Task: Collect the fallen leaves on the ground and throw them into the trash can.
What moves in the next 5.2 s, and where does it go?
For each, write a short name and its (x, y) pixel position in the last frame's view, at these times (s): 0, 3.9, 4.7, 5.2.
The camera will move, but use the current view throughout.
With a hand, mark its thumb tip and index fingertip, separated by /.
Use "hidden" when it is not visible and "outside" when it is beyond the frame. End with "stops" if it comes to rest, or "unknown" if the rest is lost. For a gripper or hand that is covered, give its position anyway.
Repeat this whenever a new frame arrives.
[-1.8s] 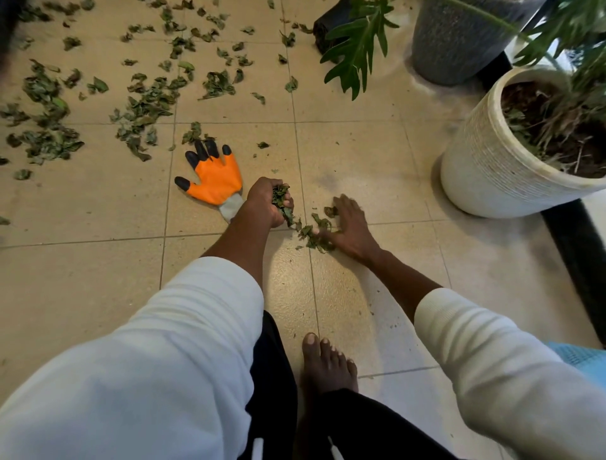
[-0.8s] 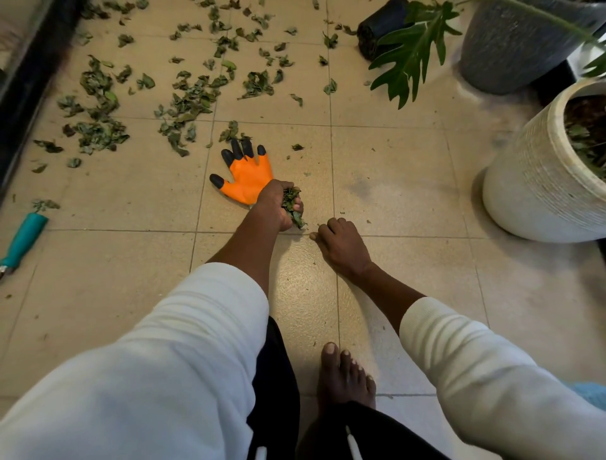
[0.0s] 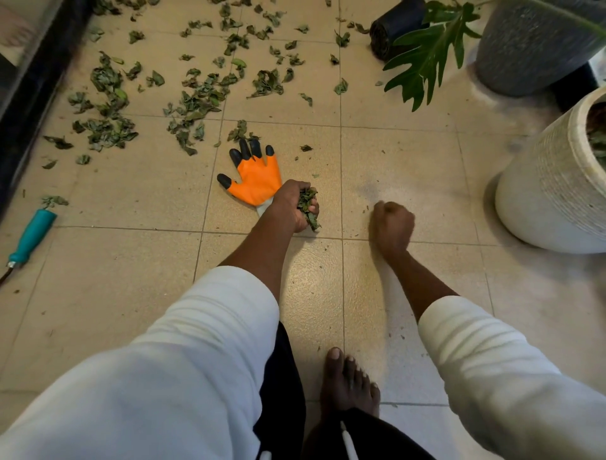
left hand: (309, 190)/(313, 194) outside (205, 100)/(213, 106) (184, 116)/(194, 118)
right hand: (382, 202)/(374, 218) (141, 15)/(133, 12) (264, 154)/(271, 152) (231, 149)/(216, 143)

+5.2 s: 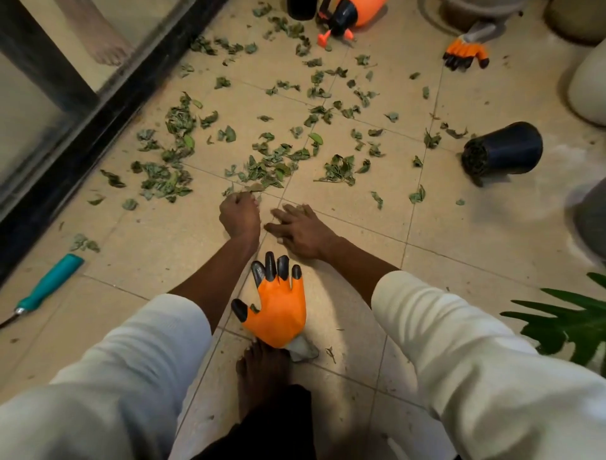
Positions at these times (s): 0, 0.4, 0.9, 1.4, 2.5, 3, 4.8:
bunch of wilted green leaves: (303, 227) (310, 232) (327, 224) (332, 238) (348, 266) (351, 228) (299, 195)
left hand: (244, 197)/(254, 200) (268, 203)/(278, 211) (302, 210)/(311, 221) (329, 235)/(342, 233) (348, 246)/(360, 259) (353, 214)/(362, 218) (301, 181)/(305, 188)
right hand: (281, 237)/(268, 223) (318, 245)/(300, 228) (332, 225)/(328, 220) (334, 249)/(325, 248) (380, 314)/(373, 306) (350, 231)/(346, 216) (341, 169)/(371, 153)

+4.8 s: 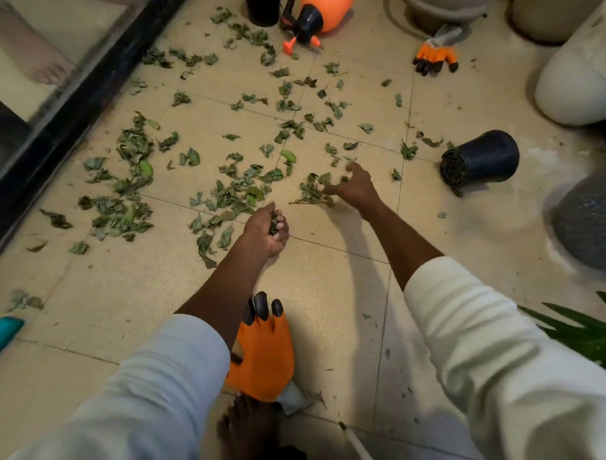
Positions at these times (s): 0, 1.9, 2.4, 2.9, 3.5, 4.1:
bunch of wilted green leaves: (274, 224) (213, 213) (170, 241) (167, 290) (179, 287) (171, 285)
left hand: (275, 206)/(280, 214) (213, 196)/(215, 203) (165, 221)/(170, 232) (156, 270)/(169, 283) (166, 265)/(186, 275) (170, 263)/(175, 263)
right hand: (317, 190)/(348, 169) (243, 165)/(251, 159) (202, 246)/(203, 189) (209, 353)/(231, 310) (193, 246)/(197, 231) (172, 273)/(168, 268)

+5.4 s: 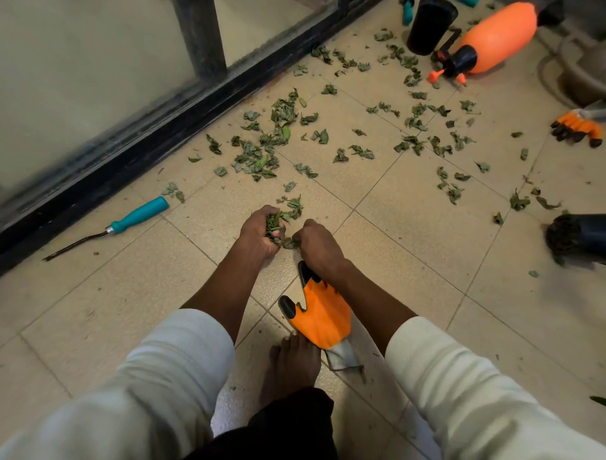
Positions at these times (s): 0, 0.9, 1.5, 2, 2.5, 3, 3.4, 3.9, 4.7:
bunch of wilted green leaves: (275, 226) (243, 225) (257, 230) (251, 226) (247, 239) (234, 236) (246, 238) (267, 239) (215, 179)
left hand: (282, 214)/(279, 218) (251, 212)/(249, 217) (262, 205)/(272, 214) (260, 202)/(272, 211) (264, 219)/(265, 222) (248, 222)/(246, 221) (258, 222)/(255, 223) (280, 224)/(278, 226) (242, 146)/(247, 155)
right hand: (308, 246)/(299, 239) (279, 237)/(264, 222) (270, 210)/(267, 207) (261, 216)/(253, 208) (261, 233)/(281, 213) (260, 251)/(257, 229) (307, 246)/(285, 235) (317, 241)/(308, 237) (241, 170)/(244, 157)

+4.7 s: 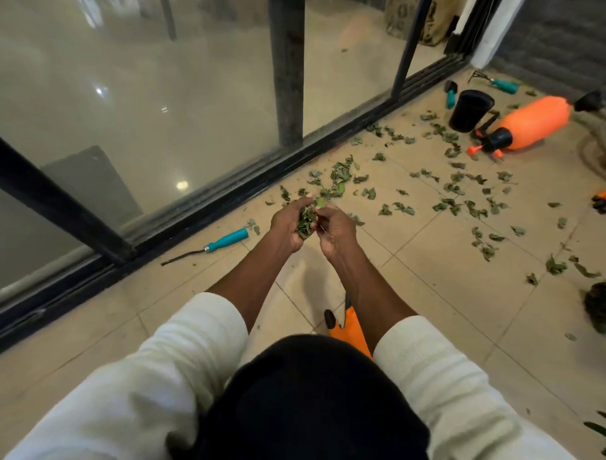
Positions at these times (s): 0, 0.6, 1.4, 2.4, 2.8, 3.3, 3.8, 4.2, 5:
bunch of wilted green leaves: (307, 221) (2, 98) hidden hidden hidden hidden hidden hidden hidden
left hand: (315, 199)/(318, 206) (122, 181)/(169, 180) unknown
right hand: (313, 215)/(314, 207) (154, 181)/(153, 180) outside (101, 204)/(94, 232) (390, 118)/(374, 127) (407, 132)/(404, 127) (423, 204)/(422, 203) (384, 212)/(385, 203) (380, 186)/(399, 186)

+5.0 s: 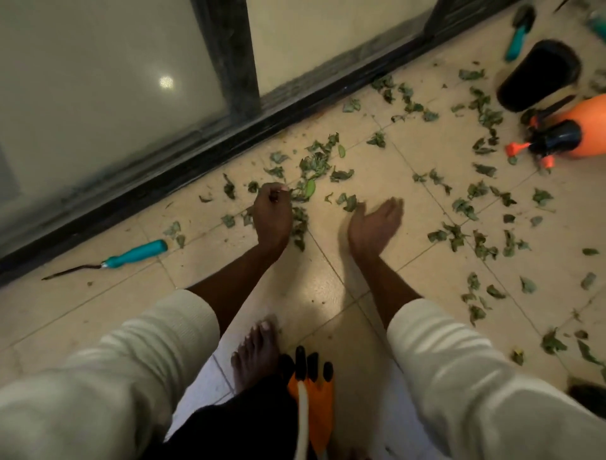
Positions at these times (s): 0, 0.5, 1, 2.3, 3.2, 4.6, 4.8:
pile of wilted green leaves: (299, 194) (299, 203) (277, 211) (280, 221) (277, 214) (248, 214) (245, 215)
left hand: (282, 188)/(286, 191) (265, 159)/(269, 160) (200, 199)/(170, 203) (250, 214)/(218, 195) (274, 253)/(253, 182) (248, 201)/(254, 201) (247, 207)/(245, 205)
right hand: (363, 201)/(391, 201) (312, 182)/(331, 160) (282, 169)/(292, 149) (304, 217)/(313, 165) (295, 239)/(276, 186) (255, 211)/(245, 209) (248, 218)/(241, 215)

